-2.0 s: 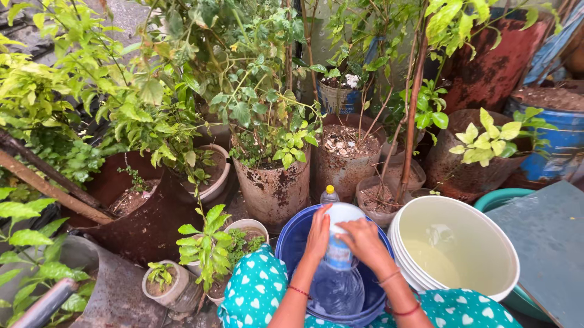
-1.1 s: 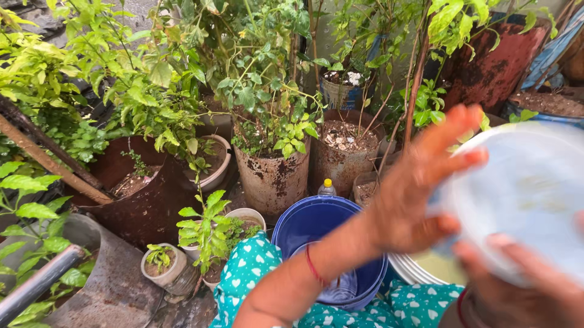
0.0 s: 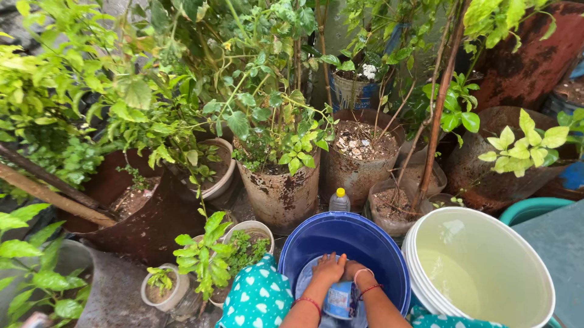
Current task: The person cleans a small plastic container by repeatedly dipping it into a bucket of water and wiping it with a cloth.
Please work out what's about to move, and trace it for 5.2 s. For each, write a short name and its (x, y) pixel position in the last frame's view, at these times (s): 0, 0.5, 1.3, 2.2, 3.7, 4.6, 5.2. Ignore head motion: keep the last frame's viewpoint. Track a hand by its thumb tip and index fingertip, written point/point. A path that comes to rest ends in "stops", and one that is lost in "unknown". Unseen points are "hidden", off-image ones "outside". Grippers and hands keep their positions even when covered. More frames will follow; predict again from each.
small white plastic tub with blue label: (340, 296) (334, 297) (352, 271) outside (335, 294) (343, 273) (375, 287)
left hand: (344, 255)/(333, 251) (344, 259)/(334, 255) (333, 244)/(326, 236) outside/(508, 302) (344, 271)/(339, 260) (329, 241)/(326, 236) (346, 253)/(363, 238)
right hand: (334, 283)/(333, 269) (326, 277)/(327, 268) (346, 266)/(348, 254) outside (333, 280)/(334, 275) (340, 275)/(337, 256) (355, 295)/(371, 278)

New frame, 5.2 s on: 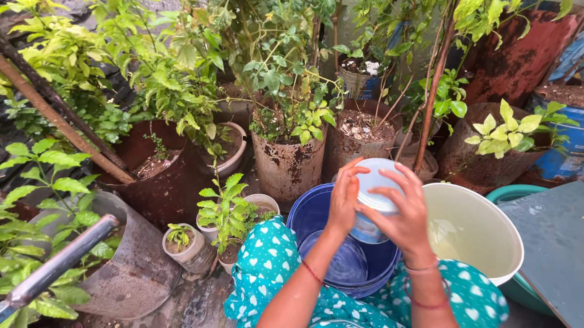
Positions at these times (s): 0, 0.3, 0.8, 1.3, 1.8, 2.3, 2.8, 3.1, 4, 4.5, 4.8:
small white plastic tub with blue label: (376, 202) (449, 199) (337, 177) (416, 130) (338, 238) (336, 254) (339, 254) (342, 245) (366, 206) (340, 131) (331, 185)
left hand: (354, 177)/(367, 172) (375, 192)/(392, 149) (312, 151)/(316, 142) (309, 153)/(310, 141) (330, 199)/(324, 192) (340, 233)/(334, 222) (339, 231)/(333, 223) (334, 229)/(329, 221) (342, 198)/(336, 165) (305, 101)/(302, 77) (307, 160)/(308, 152)
right hand: (360, 209)/(374, 193) (406, 224)/(443, 214) (328, 163)/(338, 149) (385, 137)/(410, 127) (329, 225)/(329, 217) (335, 236)/(334, 231) (334, 237)/(334, 234) (338, 239)/(337, 231) (357, 213)/(369, 183) (331, 134)/(350, 103) (315, 172)/(317, 150)

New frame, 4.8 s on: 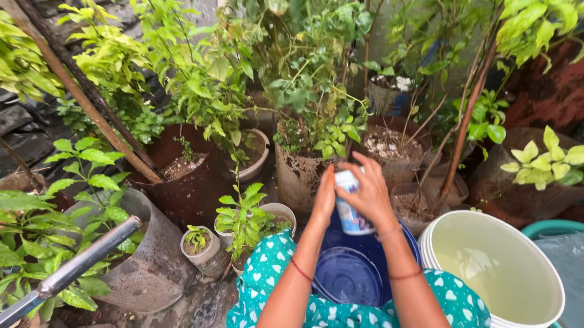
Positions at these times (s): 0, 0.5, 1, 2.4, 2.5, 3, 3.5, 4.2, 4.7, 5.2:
small white plastic tub with blue label: (354, 203) (394, 132) (361, 275) (358, 251) (359, 247) (396, 232) (518, 237) (379, 206) (361, 283) (356, 279)
left hand: (331, 174)/(333, 165) (321, 151)/(317, 132) (357, 237)/(348, 234) (348, 225)/(339, 220) (343, 217)/(341, 214) (384, 228)/(377, 192) (465, 255)/(464, 170) (368, 172)/(368, 168) (360, 242)/(350, 243) (366, 247)/(355, 246)
right hand: (339, 189)/(343, 166) (362, 151)/(379, 125) (348, 252)/(352, 247) (352, 249)/(358, 238) (353, 244)/(358, 232) (383, 241)/(409, 212) (449, 265)/(551, 251) (370, 192)/(379, 170) (347, 268)/(350, 248) (347, 265)/(353, 250)

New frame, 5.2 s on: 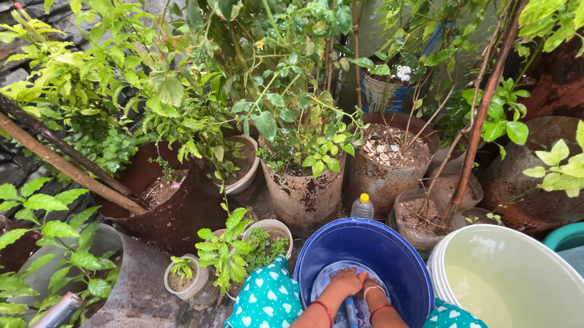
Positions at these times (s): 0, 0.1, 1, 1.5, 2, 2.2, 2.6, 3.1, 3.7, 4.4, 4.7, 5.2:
small white plastic tub with blue label: (356, 308) (356, 306) (359, 276) outside outside (545, 134) (380, 269) (348, 315) (352, 312) (363, 283) (367, 274) outside
left hand: (364, 271)/(354, 268) (362, 270)/(352, 267) (337, 246)/(339, 230) (371, 309)/(379, 243) outside/(478, 274) (446, 173)/(443, 113) (355, 219)/(360, 216) (358, 279)/(354, 280) (364, 279)/(359, 278) (353, 256)/(347, 247) (358, 250)/(350, 229) outside/(395, 270)
right hand: (345, 293)/(351, 273) (346, 290)/(352, 270) (355, 270)/(363, 255) outside/(419, 305) outside (480, 150)/(527, 113) (361, 242)/(371, 229) (350, 305)/(353, 292) (353, 295)/(356, 289) (363, 276)/(362, 262) (366, 273)/(365, 253) outside

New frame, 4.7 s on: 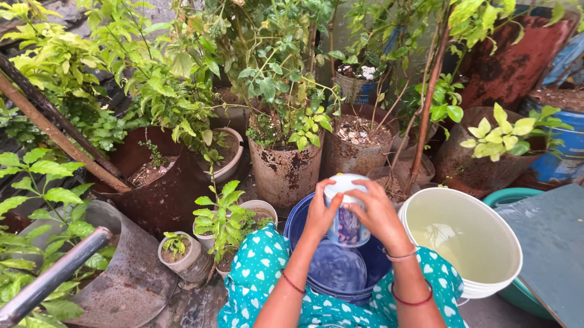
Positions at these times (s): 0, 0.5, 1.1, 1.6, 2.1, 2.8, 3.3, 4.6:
small white plastic tub with blue label: (348, 212) (400, 221) (562, 127) (360, 213) (332, 253) (334, 261) (336, 249) (338, 241)
left hand: (341, 194)/(333, 181) (372, 212)/(370, 180) (434, 173)/(420, 117) (338, 182)/(341, 178) (337, 231)/(327, 222) (342, 236)/(336, 227) (333, 226)/(324, 218) (337, 223)/(327, 214)
right hand: (347, 209)/(346, 194) (371, 243)/(415, 189) (499, 128)/outside (346, 192)/(360, 183) (331, 250)/(336, 241) (335, 250)/(340, 248) (337, 246)/(340, 236) (338, 237)/(338, 228)

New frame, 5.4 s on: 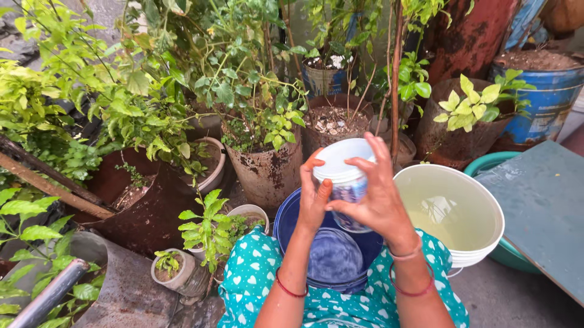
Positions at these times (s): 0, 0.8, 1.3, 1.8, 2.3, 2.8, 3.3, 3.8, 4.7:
small white plastic tub with blue label: (349, 185) (392, 124) (328, 242) (329, 255) (331, 254) (335, 237) (342, 187) (431, 167) (324, 239)
left hand: (331, 181)/(322, 161) (375, 103)/(368, 90) (319, 203)/(316, 205) (331, 225)/(324, 220) (330, 226)/(323, 220) (319, 204)/(315, 204) (322, 176)/(315, 153) (373, 164)/(375, 106) (320, 201)/(320, 204)
right hand: (329, 207)/(350, 156) (378, 109)/(393, 82) (319, 224)/(324, 220) (321, 241)/(327, 236) (324, 237)/(330, 234) (327, 229)/(335, 216) (327, 192)/(337, 168) (393, 183)/(425, 163) (323, 234)/(321, 222)

